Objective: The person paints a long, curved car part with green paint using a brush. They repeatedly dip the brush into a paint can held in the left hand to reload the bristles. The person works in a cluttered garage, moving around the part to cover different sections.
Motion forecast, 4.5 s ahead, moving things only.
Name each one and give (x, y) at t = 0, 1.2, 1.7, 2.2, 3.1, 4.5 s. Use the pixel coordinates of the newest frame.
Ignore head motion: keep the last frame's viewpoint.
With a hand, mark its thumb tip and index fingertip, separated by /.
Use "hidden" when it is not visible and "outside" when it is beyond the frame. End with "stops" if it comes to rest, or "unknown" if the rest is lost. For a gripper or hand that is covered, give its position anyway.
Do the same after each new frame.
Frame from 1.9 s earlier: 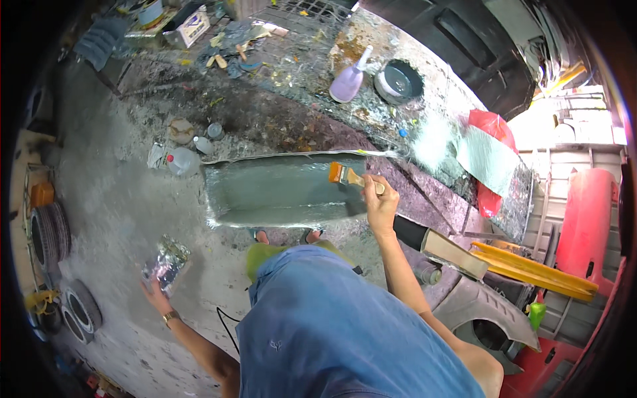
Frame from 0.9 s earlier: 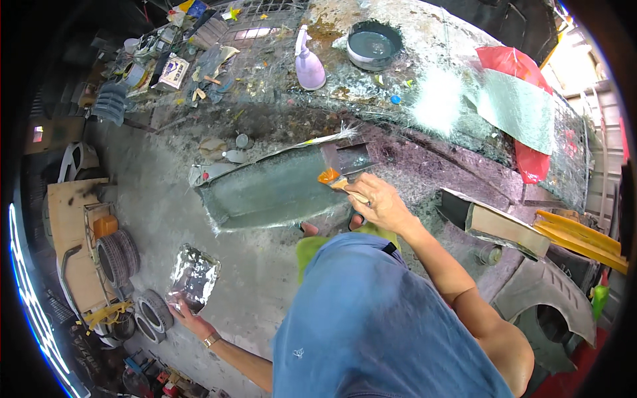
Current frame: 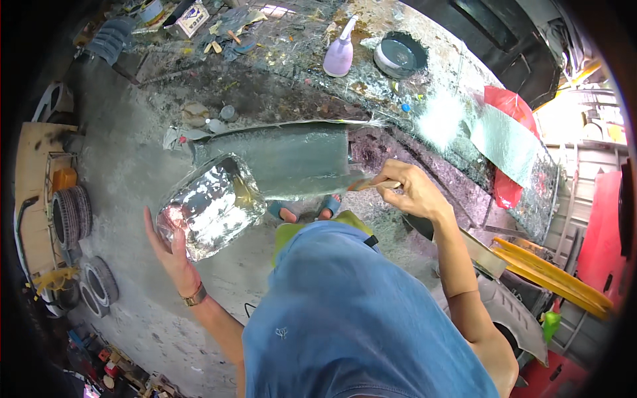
wooden paintbrush with orange bristles: (374, 184) (335, 174) (323, 166) (358, 180) (344, 173) (388, 183)
clear plastic paint container: (211, 207) (252, 185) (255, 200) (216, 230) (154, 282) (157, 274)
left hand: (178, 228)/(148, 208) (242, 198)/(190, 170) (248, 215)/(188, 212) (197, 256)/(164, 263) (150, 312)/(141, 320) (152, 304)/(137, 306)
right hand: (382, 191)/(377, 183) (360, 176)/(352, 169) (345, 149)/(337, 154) (373, 184)/(364, 181) (360, 172)/(352, 169) (405, 181)/(396, 179)

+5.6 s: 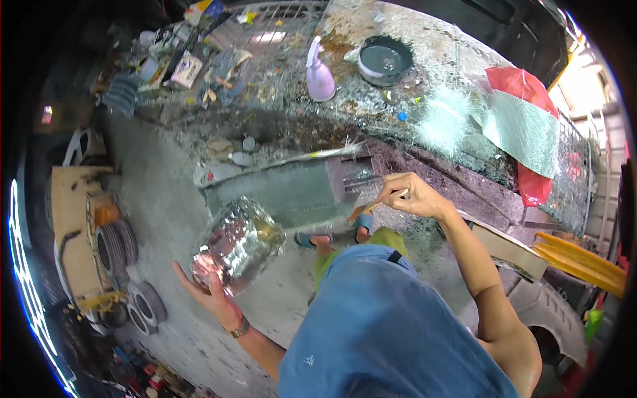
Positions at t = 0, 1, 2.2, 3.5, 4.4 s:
wooden paintbrush with orange bristles: (373, 204) (292, 208) (362, 196) (348, 177) (306, 166)
clear plastic paint container: (239, 247) (265, 222) (194, 257) (165, 257) (137, 181)
left hand: (212, 272)/(177, 260) (261, 235)/(200, 226) (174, 282)/(148, 276) (144, 285)/(124, 267) (108, 199)/(98, 172)
right hand: (389, 200)/(379, 200) (292, 199)/(299, 200) (372, 194)/(367, 194) (358, 179)/(355, 168) (285, 175)/(304, 171)

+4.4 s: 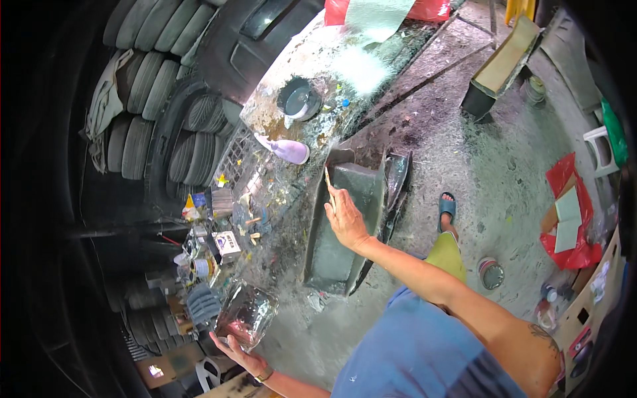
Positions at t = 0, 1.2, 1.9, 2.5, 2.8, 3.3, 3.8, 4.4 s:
wooden paintbrush with orange bristles: (329, 186) (360, 151) (324, 222) (337, 176) (344, 157) (344, 159) (361, 161) (352, 155)
clear plastic paint container: (246, 314) (254, 291) (294, 246) (266, 281) (266, 286) (263, 287) (265, 291) (270, 293)
left hand: (229, 338)/(211, 330) (232, 311)/(214, 308) (292, 257)/(247, 259) (251, 296)/(222, 301) (249, 297)/(221, 303) (245, 300)/(218, 305) (244, 310)/(216, 316) (248, 312)/(216, 317)
right hand: (328, 206)/(332, 190) (372, 145)/(366, 147) (319, 214)/(323, 221) (350, 161)/(346, 168) (363, 144)/(357, 149) (352, 142)/(350, 150) (367, 145)/(368, 152) (362, 145)/(357, 149)

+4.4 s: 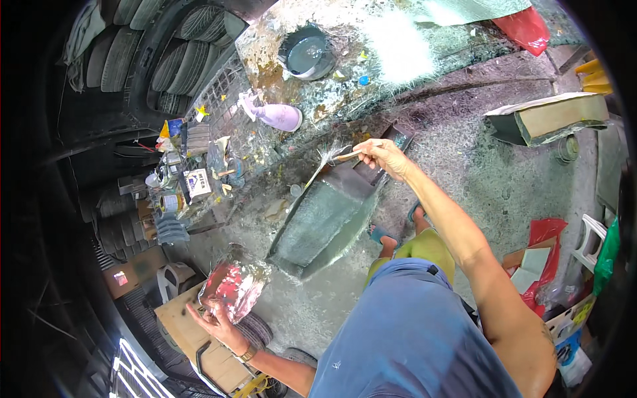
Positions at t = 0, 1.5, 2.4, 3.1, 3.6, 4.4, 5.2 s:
wooden paintbrush with orange bristles: (349, 155) (364, 183) (377, 184) (302, 258) (356, 182) (375, 170) (382, 164)
clear plastic paint container: (235, 286) (245, 295) (247, 292) (275, 282) (285, 272) (287, 284) (283, 298)
left hand: (216, 306)/(188, 304) (228, 316)/(205, 315) (229, 312)/(204, 311) (278, 282)/(234, 271) (282, 284)/(248, 285) (278, 304)/(247, 313) (275, 320)/(245, 326)
right hand: (364, 149)/(356, 149) (385, 176)/(377, 174) (380, 175)/(382, 177) (303, 261)/(306, 256) (367, 162)/(364, 166) (386, 156)/(383, 158) (389, 149)/(387, 152)

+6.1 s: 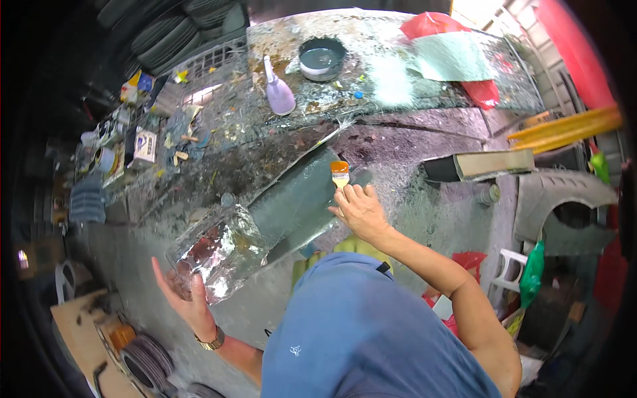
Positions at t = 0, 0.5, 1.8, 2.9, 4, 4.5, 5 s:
wooden paintbrush with orange bristles: (341, 181) (339, 197) (365, 181) (343, 181) (305, 227) (342, 180) (347, 190)
clear plastic paint container: (218, 254) (200, 256) (217, 220) (201, 258) (201, 265) (203, 255) (202, 251)
left hand: (197, 276)/(157, 259) (174, 276)/(141, 258) (186, 240)/(143, 215) (180, 277)/(149, 261) (181, 287)/(151, 272) (183, 277)/(149, 258) (182, 271)/(147, 255)
right hand: (334, 210)/(342, 197) (332, 219)/(340, 208) (368, 194)/(369, 189) (341, 207)/(345, 190) (308, 235)/(305, 221) (348, 210)/(345, 190) (355, 218)/(349, 199)

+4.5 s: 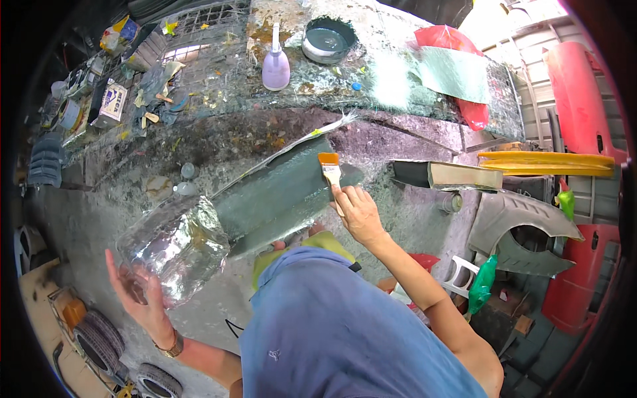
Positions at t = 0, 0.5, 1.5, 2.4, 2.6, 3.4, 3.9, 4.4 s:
wooden paintbrush with orange bristles: (332, 175) (335, 186) (299, 211) (324, 174) (329, 182) (338, 176) (309, 199) (295, 205)
clear plastic paint container: (173, 250) (173, 244) (173, 265) (182, 259) (180, 260) (179, 265) (170, 270) (167, 276)
left hand: (150, 277)/(109, 252) (150, 272)/(107, 248) (151, 294)/(113, 275) (164, 290)/(121, 269) (162, 290)/(121, 270) (162, 293)/(120, 276) (154, 297)/(119, 284) (150, 302)/(120, 289)
right hand: (334, 207)/(335, 186) (339, 217)/(336, 196) (301, 217)/(298, 210) (337, 200)/(330, 186) (340, 207)/(335, 193) (349, 196)/(347, 186) (310, 210)/(306, 199) (301, 213)/(296, 205)

